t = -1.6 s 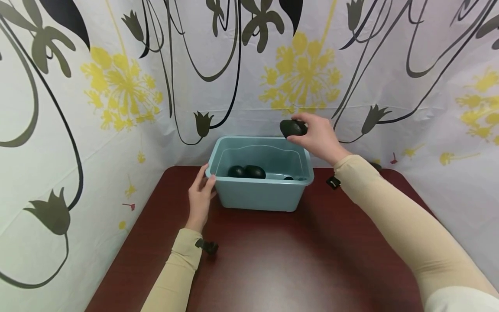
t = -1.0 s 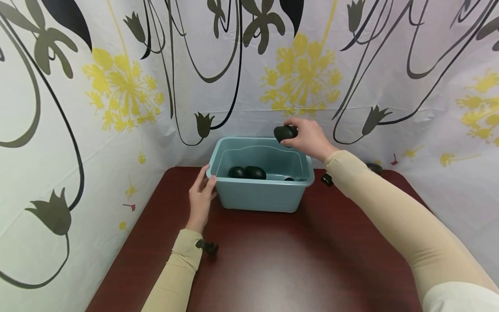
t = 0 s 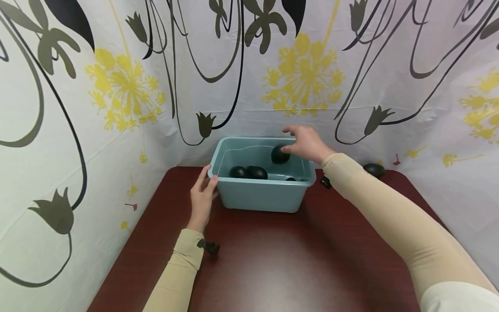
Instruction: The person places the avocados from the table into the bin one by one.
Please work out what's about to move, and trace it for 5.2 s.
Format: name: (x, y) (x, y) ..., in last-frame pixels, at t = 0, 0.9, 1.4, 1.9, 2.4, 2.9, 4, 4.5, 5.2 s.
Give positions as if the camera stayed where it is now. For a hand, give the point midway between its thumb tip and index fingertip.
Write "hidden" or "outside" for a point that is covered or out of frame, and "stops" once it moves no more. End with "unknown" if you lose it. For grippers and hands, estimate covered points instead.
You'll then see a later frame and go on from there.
dark green avocado: (281, 154) (274, 179) stops
dark green avocado: (373, 171) (373, 171) (373, 171) (373, 171) (373, 171) (371, 171) (366, 177) (369, 178) (371, 181)
right hand: (287, 140) (322, 128) (345, 130) (366, 136) (376, 153) (372, 167) (366, 176) (364, 179) (370, 180)

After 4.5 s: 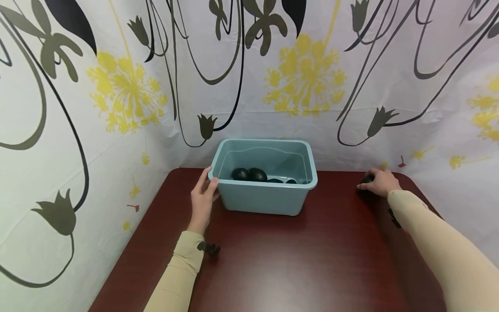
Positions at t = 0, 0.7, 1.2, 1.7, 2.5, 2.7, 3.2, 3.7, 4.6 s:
dark green avocado: (371, 181) (373, 183) (373, 184) (372, 178) (362, 162) (357, 158) (342, 146) (318, 142) (297, 142)
right hand: (367, 181) (373, 183) (371, 182) (370, 177) (360, 160) (353, 157) (338, 147) (315, 143) (293, 144)

